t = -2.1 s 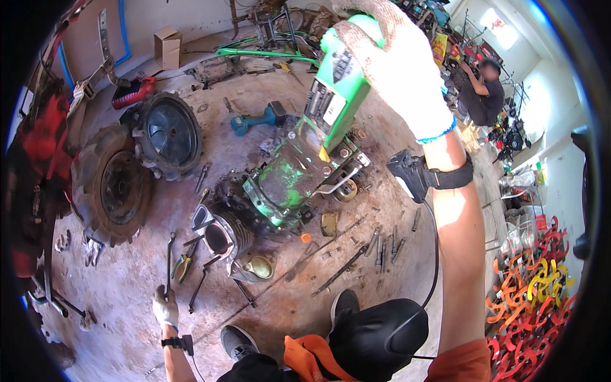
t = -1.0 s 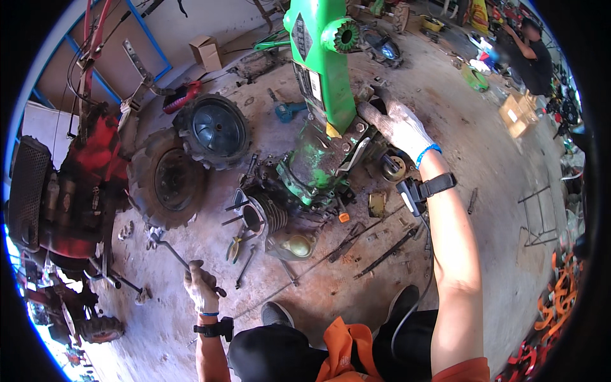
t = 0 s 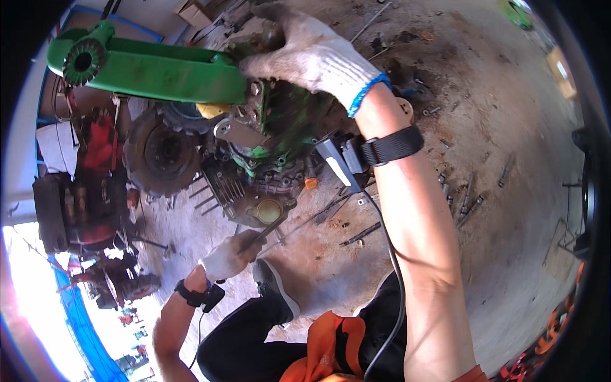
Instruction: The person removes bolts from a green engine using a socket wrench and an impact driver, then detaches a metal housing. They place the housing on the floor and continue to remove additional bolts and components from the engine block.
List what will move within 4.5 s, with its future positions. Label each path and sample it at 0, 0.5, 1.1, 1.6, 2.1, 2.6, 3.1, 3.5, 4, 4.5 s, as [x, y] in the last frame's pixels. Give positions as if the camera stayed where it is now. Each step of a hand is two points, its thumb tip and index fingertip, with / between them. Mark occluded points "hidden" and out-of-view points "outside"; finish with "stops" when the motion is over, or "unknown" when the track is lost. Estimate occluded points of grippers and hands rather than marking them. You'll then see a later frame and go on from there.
long offset ring wrench: [260, 237] [270, 244] [271, 235] [255, 228] [265, 239] [260, 245] [301, 245] [262, 248] [243, 225] [259, 241]
left hand: [258, 245]/[261, 243] [272, 251]/[272, 253] [273, 239]/[277, 245] [258, 228]/[260, 235] [264, 237]/[269, 252] [238, 257]/[251, 264] [316, 258]/[321, 269] [250, 262]/[260, 269] [230, 233]/[232, 244] [251, 248]/[256, 261]
right hand: [246, 64]/[260, 27] [250, 43]/[266, 19] [251, 38]/[280, 11] [253, 39]/[256, 22] [263, 27]/[249, 25] [269, 27]/[259, 20] [251, 27]/[248, 13] [271, 31]/[265, 26] [268, 25]/[263, 14] [272, 34]/[264, 23]

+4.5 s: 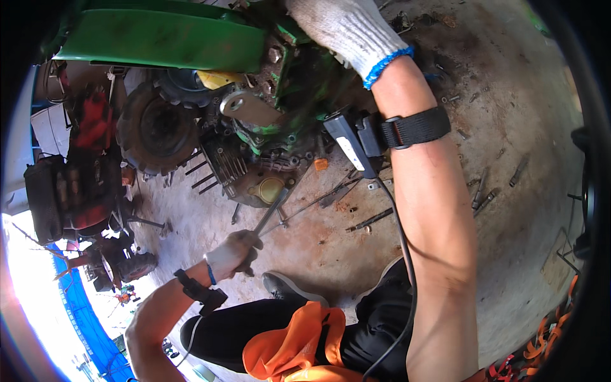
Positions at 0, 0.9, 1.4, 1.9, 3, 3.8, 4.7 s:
long offset ring wrench: [262, 224] [263, 225] [271, 220] [288, 226] [295, 227] [316, 220] [273, 220]
left hand: [253, 231]/[257, 246] [249, 224]/[262, 221] [133, 212]/[151, 191] [239, 236]/[244, 226] [289, 232]/[305, 247] [318, 226]/[326, 238] [272, 225]/[277, 241]
right hand: outside [303, 233]/[296, 207] [257, 247]/[251, 231] [281, 254]/[278, 250] [325, 165]/[321, 139] [328, 165]/[322, 148] [308, 199]/[304, 177]

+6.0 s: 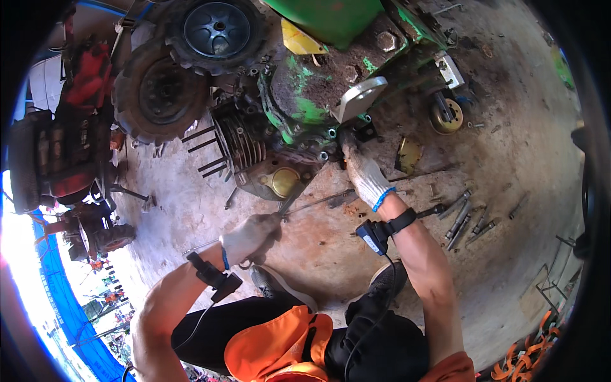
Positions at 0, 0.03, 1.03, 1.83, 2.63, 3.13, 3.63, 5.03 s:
long offset ring wrench: [280, 214] [280, 215] [267, 218] [280, 225] [285, 250] [287, 239] [270, 216] [256, 250]
left hand: [283, 215]/[281, 239] [287, 216]/[287, 239] [269, 222]/[271, 229] [264, 223]/[263, 211] [274, 255]/[281, 229] [284, 267]/[283, 257] [252, 252]/[257, 224] [272, 223]/[272, 213]
right hand: [342, 143]/[342, 139] [340, 146]/[341, 142] [275, 234]/[271, 201] [279, 232]/[282, 227] [290, 245]/[288, 234] [283, 231]/[279, 231] [277, 214]/[266, 211] [299, 193]/[296, 180]

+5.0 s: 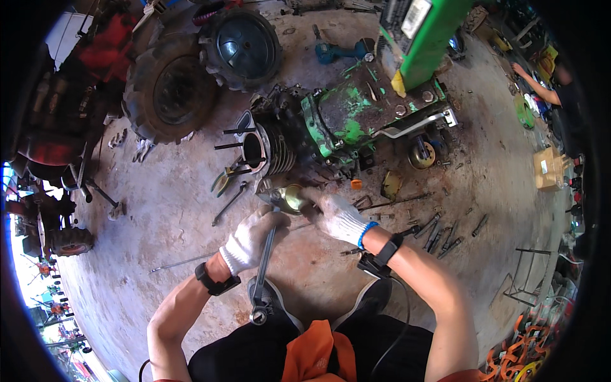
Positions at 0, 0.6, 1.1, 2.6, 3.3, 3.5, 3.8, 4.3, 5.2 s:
long offset ring wrench: [264, 260] [253, 244] [256, 240] [253, 237] [298, 231] [301, 231] [302, 231] [317, 219] [234, 251]
left hand: [282, 233]/[285, 223] [261, 232]/[272, 221] [243, 263]/[254, 230] [248, 242]/[251, 256] [305, 238]/[312, 245] [308, 234]/[314, 243] [307, 235]/[313, 245] [323, 216]/[330, 224] [231, 257]/[226, 252]
right hand: [307, 208]/[303, 197] [285, 192]/[287, 188] [280, 192]/[282, 187] [388, 15]/outside [352, 35]/outside [369, 16]/outside [371, 15]/outside [375, 24]/outside [492, 146]/[490, 134]

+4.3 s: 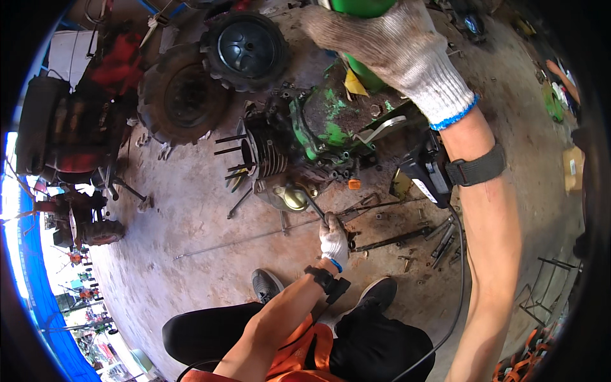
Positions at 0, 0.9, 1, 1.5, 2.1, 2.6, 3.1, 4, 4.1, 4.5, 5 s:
long offset ring wrench: [322, 216] [242, 242] [238, 240] [240, 206] [239, 203] [243, 212] stops
silver deep socket with adapter: [443, 242] [443, 242] [443, 242] [443, 242] [443, 242] [453, 235] [342, 233] [270, 191] [273, 191] [273, 192] [284, 188]
left hand: [330, 212]/[337, 220] [238, 248]/[235, 244] [237, 244]/[235, 242] [241, 224]/[243, 221] [241, 220]/[237, 214] [241, 221]/[236, 217] [252, 219]/[250, 215] [260, 222]/[258, 219] [261, 221]/[260, 218] [265, 219]/[265, 215] [265, 221]/[267, 218]
right hand: [293, 29]/outside [490, 150]/[491, 134] [476, 201]/[480, 193] [397, 246]/[400, 235] [378, 246]/[382, 241] [448, 233]/[455, 234] [357, 242]/[356, 218] [302, 192]/[300, 186] [304, 191]/[304, 185] [304, 195]/[305, 186] [314, 190]/[315, 175]

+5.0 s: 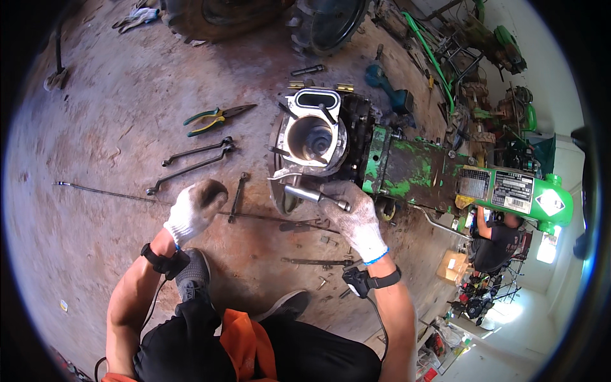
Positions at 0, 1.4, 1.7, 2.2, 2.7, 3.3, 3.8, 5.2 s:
silver deep socket with adapter: [315, 197] [321, 192] [318, 193] [317, 190] [362, 223] [392, 255] [390, 255] [414, 266]
left hand: [221, 198]/[220, 193] [219, 185]/[220, 183] [228, 194]/[229, 193] [229, 196]/[231, 193] [229, 198]/[230, 196] [295, 239]/[294, 230] [341, 253]/[344, 244] [327, 260]/[309, 262]
right hand: [322, 205]/[324, 189] [304, 185]/[305, 178] [304, 188]/[305, 180] [300, 188]/[303, 179] [353, 203]/[353, 194] [386, 225]/[373, 216] [382, 233]/[378, 218] [399, 228]/[399, 226]

